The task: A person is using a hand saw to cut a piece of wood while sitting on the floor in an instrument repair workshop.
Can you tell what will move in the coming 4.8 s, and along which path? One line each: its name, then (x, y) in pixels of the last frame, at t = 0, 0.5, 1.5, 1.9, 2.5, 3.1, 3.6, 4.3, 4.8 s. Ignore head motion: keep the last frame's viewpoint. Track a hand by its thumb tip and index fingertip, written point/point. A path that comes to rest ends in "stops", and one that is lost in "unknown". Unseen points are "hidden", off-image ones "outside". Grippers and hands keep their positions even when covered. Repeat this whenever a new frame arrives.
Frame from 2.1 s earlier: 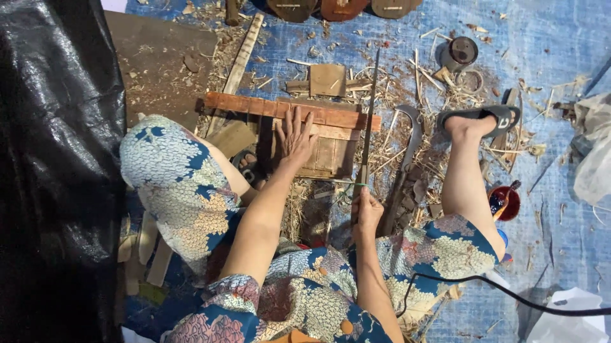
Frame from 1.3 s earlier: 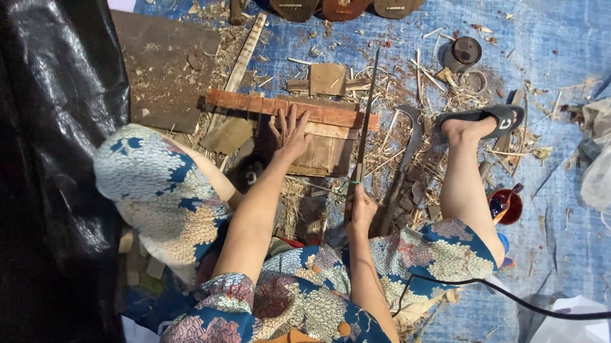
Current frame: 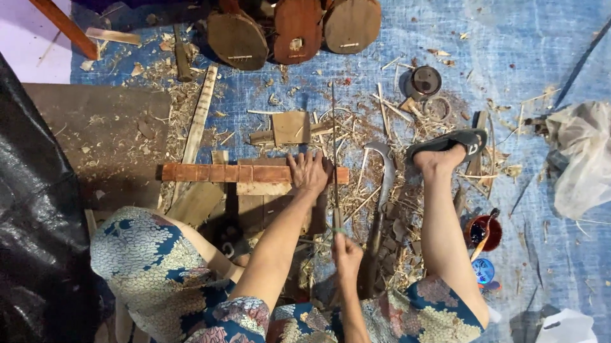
hand saw with wooden handle: (336, 173) (336, 168) (335, 151) (335, 150) (335, 181) (335, 186) (336, 177) stops
reddish wooden fretboard strip: (255, 173) (254, 170) (254, 168) (254, 167) (252, 166) (253, 167) (254, 162) (256, 160) (253, 168)
left hand: (320, 164)/(319, 152) (325, 162)/(317, 156) (324, 157)/(316, 154) stops
right hand: (337, 242)/(332, 257) (339, 227)/(331, 248) (341, 211)/(332, 232) (341, 211)/(333, 230) (339, 246)/(330, 268) (334, 258)/(328, 265) (339, 243)/(332, 250) (341, 236)/(330, 247) (338, 240)/(328, 253)

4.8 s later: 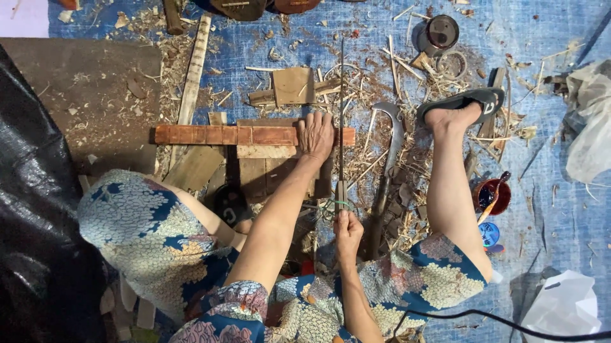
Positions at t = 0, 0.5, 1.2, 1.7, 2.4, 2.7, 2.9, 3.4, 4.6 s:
hand saw with wooden handle: (341, 141) (338, 132) (340, 152) (340, 130) (339, 157) (339, 147) (338, 147) (339, 136) (342, 158)
right hand: (344, 211)/(334, 224) (343, 200)/(335, 216) (343, 223)/(334, 233) (344, 196)/(338, 215) (343, 228)/(338, 243) (342, 215)/(335, 229) (343, 215)/(336, 228) (343, 202)/(335, 220) (343, 223)/(335, 239)

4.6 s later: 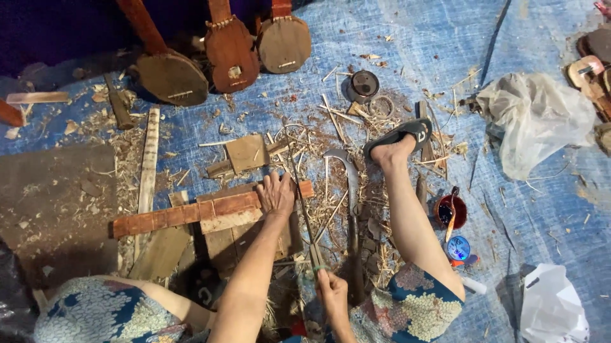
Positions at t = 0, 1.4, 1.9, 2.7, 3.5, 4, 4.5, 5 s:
right hand: (320, 271)/(317, 290) (317, 281)/(319, 293) (322, 287)/(315, 290) (326, 284)/(318, 291) (326, 273)/(320, 283) (321, 264)/(315, 274) (326, 268)/(321, 284) (325, 274)/(323, 290)

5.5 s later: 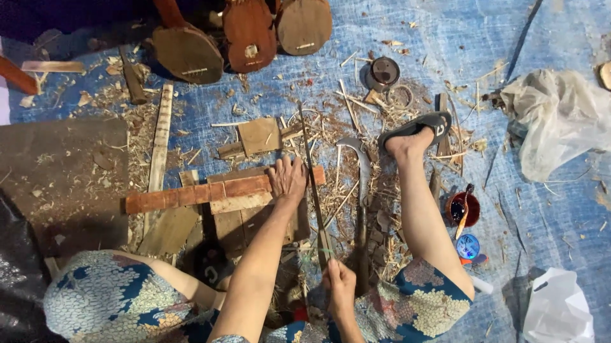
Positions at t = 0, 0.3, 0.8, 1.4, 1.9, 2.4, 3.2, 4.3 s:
hand saw with wooden handle: (314, 192) (316, 194) (315, 192) (312, 174) (315, 192) (313, 186) stops
right hand: (331, 262)/(326, 278) (332, 264)/(328, 280) (331, 261)/(326, 277) (327, 241)/(322, 259) (327, 258)/(321, 276) (329, 253)/(326, 271) (330, 254)/(326, 273) (328, 251)/(322, 270)

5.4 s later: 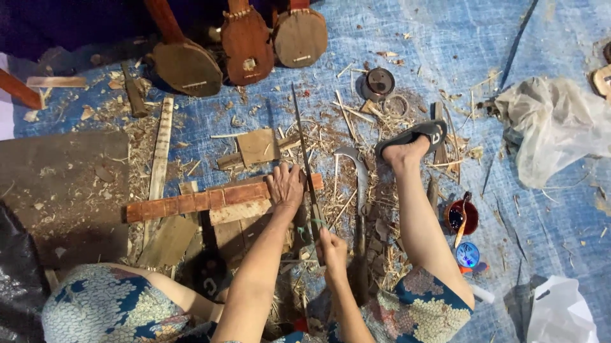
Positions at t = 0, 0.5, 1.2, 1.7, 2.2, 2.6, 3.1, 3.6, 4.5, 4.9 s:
hand saw with wooden handle: (307, 169) (309, 181) (307, 175) (307, 172) (308, 186) (307, 184) (310, 193) (310, 196) (311, 202) (311, 207)
right hand: (322, 229)/(318, 248) (324, 245)/(319, 265) (324, 235)/(321, 257) (323, 234)/(319, 253) (326, 252)/(321, 274) (324, 249)/(321, 272) (328, 260)/(324, 281) (327, 261)/(323, 284) (329, 268)/(324, 285) (328, 276)/(324, 295)

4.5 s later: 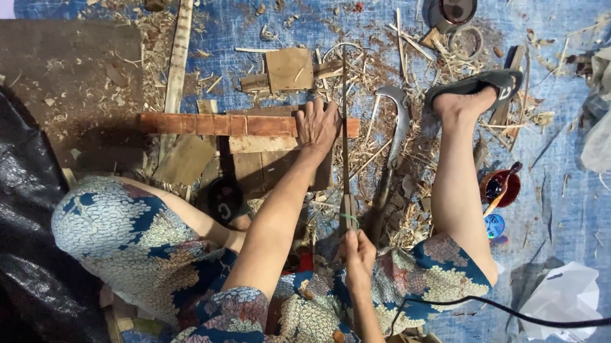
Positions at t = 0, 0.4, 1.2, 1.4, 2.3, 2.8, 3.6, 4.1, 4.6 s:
hand saw with wooden handle: (346, 155) (344, 161) (347, 171) (345, 135) (344, 171) (349, 181) (345, 180) (346, 177) (343, 171)
right hand: (350, 228)/(340, 242) (348, 235)/(339, 252) (351, 246)/(347, 256) (350, 209)/(345, 218) (349, 250)/(344, 263) (357, 265)/(350, 260) (352, 263)/(345, 261) (356, 260)/(345, 264) (350, 244)/(339, 260)

